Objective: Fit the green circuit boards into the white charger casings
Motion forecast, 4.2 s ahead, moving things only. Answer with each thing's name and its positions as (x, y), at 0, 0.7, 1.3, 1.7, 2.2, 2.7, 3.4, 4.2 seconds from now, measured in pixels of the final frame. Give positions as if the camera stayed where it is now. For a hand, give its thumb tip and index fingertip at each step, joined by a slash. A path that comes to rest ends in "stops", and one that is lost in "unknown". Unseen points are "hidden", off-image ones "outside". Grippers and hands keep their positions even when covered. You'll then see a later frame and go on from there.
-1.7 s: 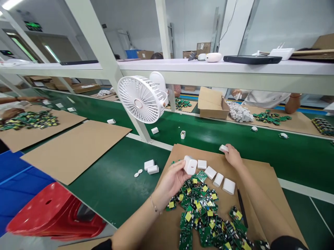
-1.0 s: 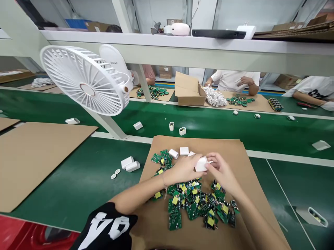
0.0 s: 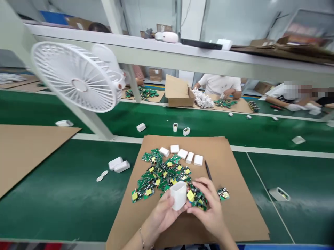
white charger casing: (178, 195) (181, 187) (178, 194) (179, 199) (183, 203) (177, 197) (174, 199) (176, 201)
green circuit board: (194, 196) (209, 188) (194, 198) (192, 205) (187, 205) hidden hidden (189, 200)
left hand: (174, 197)/(185, 189) (181, 192)/(182, 183) (180, 198)/(180, 194) (184, 205)/(178, 203) (187, 211)/(180, 206) (176, 202)/(188, 184) (174, 201)/(180, 200) (179, 206)/(180, 195)
right hand: (189, 207)/(192, 185) (208, 192)/(211, 179) (193, 207)/(198, 189) (194, 212)/(197, 193) (189, 215)/(190, 184) (180, 206)/(180, 182) (179, 205)/(175, 190) (194, 199)/(189, 198)

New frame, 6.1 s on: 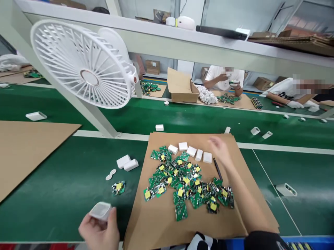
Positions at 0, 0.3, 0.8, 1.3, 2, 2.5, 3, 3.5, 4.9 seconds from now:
white charger casing: hidden (154, 148) hidden hidden (215, 194) (213, 197) (215, 204) (218, 205) (209, 187)
white charger casing: (228, 130) (231, 128) (220, 152) (222, 160) stops
white charger casing: (160, 128) (160, 128) (182, 128) (203, 148) stops
green circuit board: hidden hidden hidden hidden (218, 186) (230, 198) (226, 205) (229, 207) hidden
right hand: (206, 140)/(205, 138) (225, 128)/(229, 126) (220, 152)/(214, 147) (203, 171)/(197, 166) (216, 190)/(215, 177) (227, 215)/(233, 187) (224, 216)/(227, 195) (224, 214)/(230, 195) (233, 190)/(219, 177)

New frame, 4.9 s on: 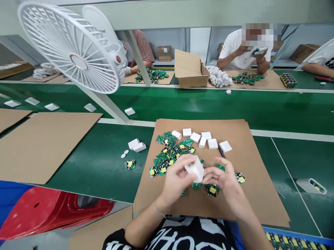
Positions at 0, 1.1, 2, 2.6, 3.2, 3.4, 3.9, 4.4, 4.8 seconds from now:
white charger casing: (195, 169) (206, 113) stops
white charger casing: (225, 147) (226, 137) (199, 179) (199, 186) (193, 183) (192, 181) (191, 182) (192, 186) (193, 189)
green circuit board: hidden hidden (215, 172) (227, 179) (210, 182) (208, 182) (205, 184) (207, 189) (207, 193)
left hand: (197, 170)/(199, 161) (195, 121)/(195, 113) (193, 175)/(208, 173) (210, 210)/(210, 186) (192, 169)/(198, 176) (192, 171)/(196, 175) (194, 171)/(196, 177) (195, 176)/(198, 181) (196, 180)/(197, 184)
right hand: (224, 176)/(214, 162) (223, 141)/(225, 137) (224, 177)/(218, 182) (233, 195)/(222, 168) (209, 199)/(210, 170) (206, 197)/(207, 169) (204, 197)/(205, 172) (205, 204)/(205, 175) (206, 208)/(207, 180)

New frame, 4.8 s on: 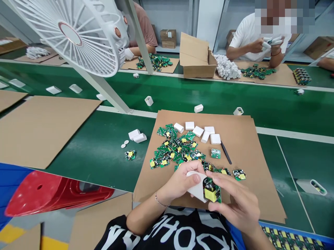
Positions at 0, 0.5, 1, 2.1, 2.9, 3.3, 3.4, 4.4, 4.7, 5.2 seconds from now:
white charger casing: (197, 186) (200, 180) (206, 169) (195, 101) (213, 104) stops
white charger casing: (198, 108) (198, 108) (198, 108) (242, 104) (189, 146) (192, 170) (195, 173) (194, 179) (197, 178) (199, 177)
green circuit board: (211, 191) (204, 184) (209, 172) hidden hidden hidden hidden hidden hidden hidden
green circuit board: hidden hidden hidden hidden (217, 153) (222, 161) (223, 168) (211, 180) stops
left hand: (201, 177)/(200, 179) (203, 168)/(202, 177) (205, 183)/(204, 158) (199, 99)/(197, 96) (188, 137)/(197, 142) (201, 182)/(199, 159) (206, 183)/(201, 161) (205, 183)/(210, 167) (208, 184)/(211, 169) (208, 186)/(212, 169)
right hand: (208, 206)/(213, 178) (199, 183)/(197, 158) (204, 170)/(200, 159) (235, 111)/(237, 101) (216, 153)/(215, 147) (222, 165)/(215, 150) (226, 178)/(216, 156) (210, 186)/(210, 167) (211, 188)/(212, 169) (212, 191)/(212, 169)

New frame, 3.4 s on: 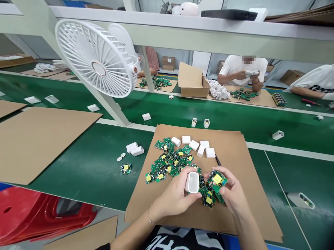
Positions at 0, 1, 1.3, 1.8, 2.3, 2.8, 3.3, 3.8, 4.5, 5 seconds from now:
white charger casing: (192, 183) (191, 186) (194, 185) (196, 184) (201, 190) (192, 188) (191, 190) (192, 168) (169, 146) (175, 160)
white charger casing: (147, 117) (147, 117) (147, 117) (147, 117) (147, 117) (147, 117) (147, 117) (147, 117) (209, 131) (218, 147)
green circuit board: (217, 180) (206, 191) (208, 192) (207, 192) (201, 194) hidden hidden hidden hidden hidden
black tweezers: (218, 160) (218, 160) (218, 160) (218, 160) (218, 160) (218, 160) (218, 160) (218, 160) (218, 160) (222, 167)
left hand: (202, 195)/(197, 174) (201, 195)/(205, 178) (204, 196)/(206, 181) (204, 198)/(207, 181) (211, 204)/(208, 183) (193, 194)/(204, 180) (190, 198)/(197, 197) (191, 173)/(197, 172) (172, 144)/(175, 146) (172, 157)/(177, 156)
right hand: (220, 189)/(210, 169) (206, 198)/(205, 178) (207, 200)/(207, 179) (208, 203)/(207, 180) (202, 193)/(190, 181) (191, 200)/(190, 178) (189, 200)/(187, 185) (192, 176)/(190, 165) (209, 132)/(208, 131) (220, 157)/(220, 158)

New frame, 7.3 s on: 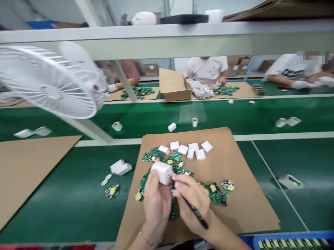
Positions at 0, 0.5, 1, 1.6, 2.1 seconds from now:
white charger casing: (162, 172) (166, 170) (170, 169) (170, 173) (176, 184)
black tweezers: (192, 207) (175, 225) (199, 190) (204, 170) (204, 171)
right hand: (179, 192)/(172, 190) (170, 189)/(165, 194) (213, 216)/(207, 206) (195, 175)/(191, 166) (179, 190)/(179, 175)

